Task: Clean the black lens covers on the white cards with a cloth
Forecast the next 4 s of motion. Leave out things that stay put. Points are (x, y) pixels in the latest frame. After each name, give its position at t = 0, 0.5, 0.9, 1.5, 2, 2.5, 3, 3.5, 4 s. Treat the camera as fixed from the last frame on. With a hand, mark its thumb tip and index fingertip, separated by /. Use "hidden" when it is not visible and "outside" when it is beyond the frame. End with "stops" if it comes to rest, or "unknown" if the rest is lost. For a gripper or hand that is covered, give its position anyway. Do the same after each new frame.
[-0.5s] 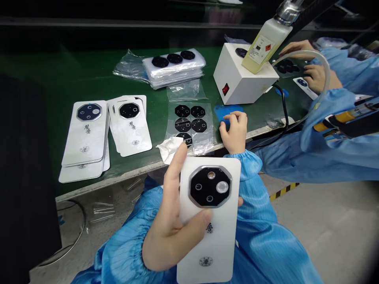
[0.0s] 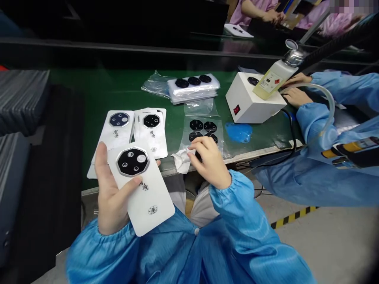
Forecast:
white card with black octagonal lens cover: (142, 188) (141, 188) (162, 190) (174, 196) (175, 192) (177, 192) (176, 214) (178, 205) (180, 199)
small white cloth: (182, 160) (179, 158) (191, 171) (189, 189) (189, 189) (188, 191) (207, 209) (195, 205) (192, 204)
left hand: (146, 172)/(103, 141) (141, 171)/(104, 144) (167, 178)/(129, 145) (182, 190)/(152, 154) (183, 194)/(154, 164) (184, 196)/(157, 162) (184, 204)/(158, 154) (184, 205)/(158, 161) (187, 205)/(163, 161)
right hand: (191, 152)/(189, 151) (176, 154)/(175, 156) (181, 171)/(178, 172) (176, 184)/(174, 188) (176, 181)/(176, 186) (181, 182)/(179, 185) (191, 196)/(186, 198) (184, 195)/(179, 197) (185, 191)/(179, 195)

